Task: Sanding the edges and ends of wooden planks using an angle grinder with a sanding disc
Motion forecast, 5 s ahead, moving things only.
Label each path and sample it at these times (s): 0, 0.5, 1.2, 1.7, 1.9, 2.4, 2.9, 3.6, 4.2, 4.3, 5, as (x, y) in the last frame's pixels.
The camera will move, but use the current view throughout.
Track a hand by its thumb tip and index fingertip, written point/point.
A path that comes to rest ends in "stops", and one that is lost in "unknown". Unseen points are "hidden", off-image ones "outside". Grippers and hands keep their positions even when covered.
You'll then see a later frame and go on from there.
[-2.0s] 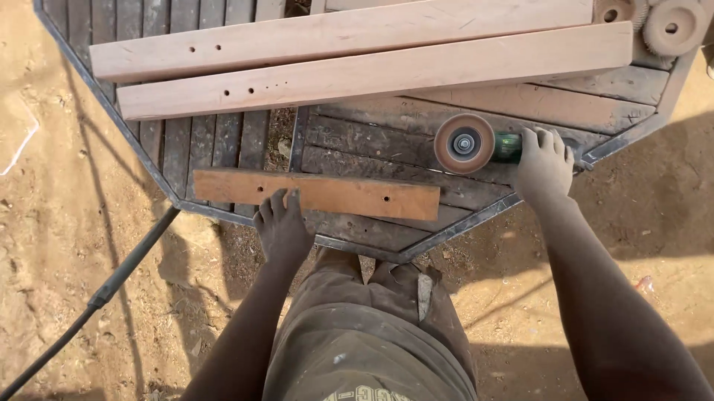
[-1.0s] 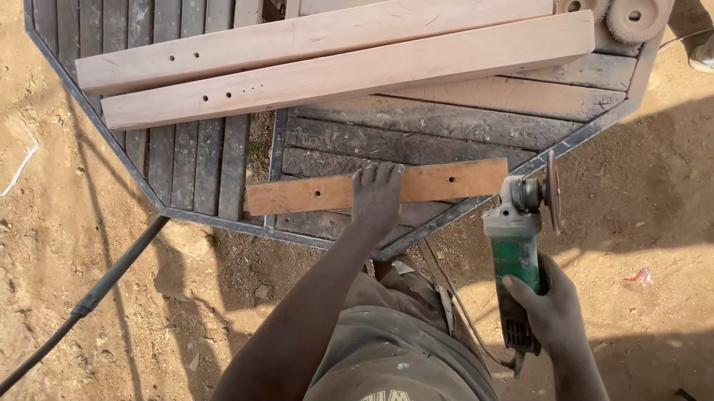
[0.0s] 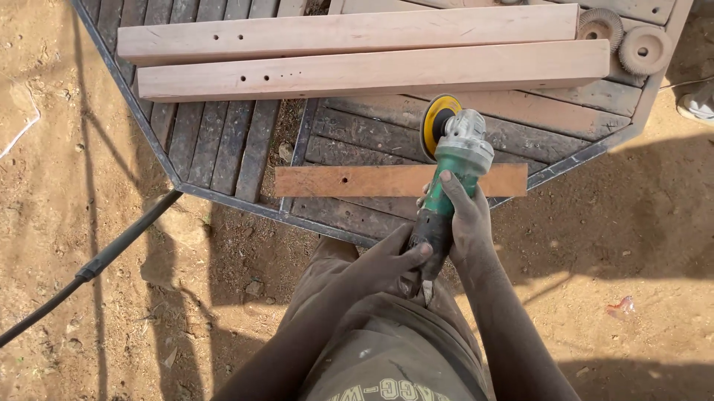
green angle grinder with yellow sanding disc: (450, 187) (403, 224) (358, 221) (345, 218) (339, 218) (343, 217) (294, 200) (285, 203) (290, 215) (305, 218) (341, 228)
short wooden plank with two holes: (402, 180) (402, 180) (421, 186) (434, 188) (438, 189) (439, 191) (439, 188) (433, 187) (423, 185) (423, 186) (437, 186)
left hand: (438, 254)/(428, 234) (353, 286)/(376, 243) (271, 199)/(278, 186) (279, 194)/(289, 178) (285, 185)/(293, 178) (283, 184)/(293, 183) (279, 182)/(294, 183) (250, 171)/(290, 184) (237, 169)/(278, 177) (239, 170)/(280, 177) (254, 174)/(293, 184)
right hand: (444, 173)/(443, 177) (405, 211)/(398, 213) (352, 216)/(353, 211) (319, 228)/(357, 223) (314, 227)/(350, 224) (318, 221)/(355, 221) (278, 213)/(310, 205) (271, 212)/(304, 201) (273, 226)/(307, 215) (285, 226)/(319, 218) (319, 234)/(351, 234)

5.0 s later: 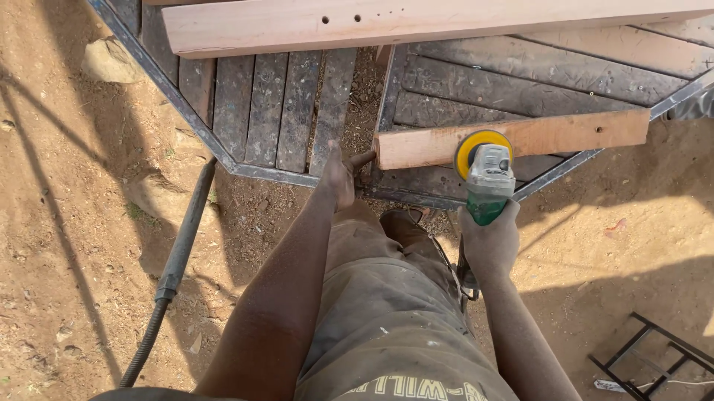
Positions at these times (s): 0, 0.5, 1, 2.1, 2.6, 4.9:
green angle grinder with yellow sanding disc: (486, 200) (483, 207) (435, 193) (496, 163) (465, 177) (591, 168)
right hand: (460, 210)/(496, 205) (462, 221)/(493, 210) (425, 213)/(455, 190) (473, 180)/(511, 168) (453, 195)/(483, 178) (557, 191)/(600, 185)

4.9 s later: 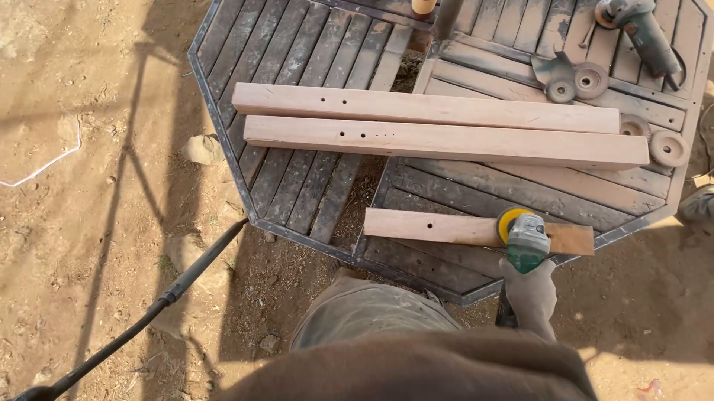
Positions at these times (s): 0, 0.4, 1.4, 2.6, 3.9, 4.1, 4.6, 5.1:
green angle grinder with yellow sanding disc: (524, 254) (446, 254) (449, 270) (593, 258) (556, 271) (530, 274) (624, 286) (586, 281)
short wooden plank with two holes: (477, 231) (477, 231) (477, 231) (464, 227) (478, 226) (489, 225) stops
left hand: (658, 240)/(586, 219) (355, 237)/(350, 232) (331, 220)/(332, 222) (374, 222)/(356, 229) (378, 221)/(343, 222) (407, 229)/(379, 222) (444, 231)/(398, 216) (448, 229)/(404, 222)
right hand: (498, 270)/(535, 270) (440, 274)/(468, 257) (437, 282)/(467, 272) (565, 261)/(600, 268) (540, 283)/(569, 275) (523, 291)/(549, 270) (597, 292)/(629, 295) (569, 292)/(597, 286)

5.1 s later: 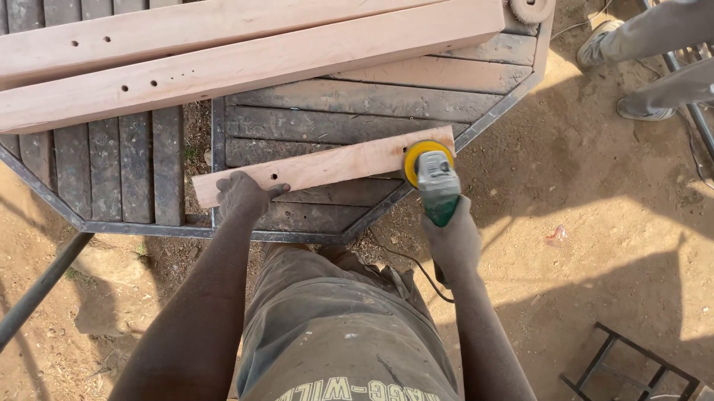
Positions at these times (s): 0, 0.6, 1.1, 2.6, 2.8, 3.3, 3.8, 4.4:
green angle grinder with yellow sanding disc: (440, 199) (401, 203) (486, 192) (410, 181) (485, 174) (370, 190) (483, 169) (395, 180)
short wooden plank with two holes: (327, 166) (328, 166) (324, 168) (315, 165) (324, 166) (313, 165) (318, 169) (308, 167)
left hand: (290, 181)/(241, 186) (270, 195)/(239, 184) (271, 193)/(239, 186) (280, 185)/(241, 186) (269, 190)/(244, 186) (285, 182)/(238, 186) (270, 190)/(241, 187) (280, 188)/(238, 183)
right hand: (423, 217)/(452, 202) (393, 226)/(420, 198) (462, 199)/(492, 196) (401, 205)/(427, 183) (462, 188)/(492, 181) (368, 213)/(392, 182) (461, 175)/(494, 171) (384, 200)/(413, 180)

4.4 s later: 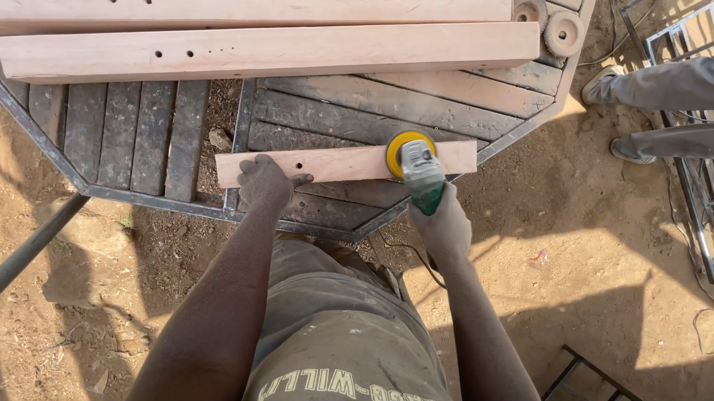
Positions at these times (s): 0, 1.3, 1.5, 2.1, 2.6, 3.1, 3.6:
green angle grinder with yellow sanding disc: (425, 188) (286, 193) (281, 195) (264, 214) (272, 226) (332, 227) (233, 181)
left hand: (307, 180)/(265, 169) (179, 154)/(223, 170) (182, 155)/(225, 169) (183, 160)/(226, 170) (187, 160)/(226, 172) (188, 152)/(228, 170) (173, 153)/(223, 167)
right hand: (412, 207)/(442, 191) (265, 207)/(307, 195) (260, 211)/(300, 198) (245, 235)/(281, 216) (250, 243)/(287, 225) (304, 239)/(339, 237) (225, 207)/(257, 181)

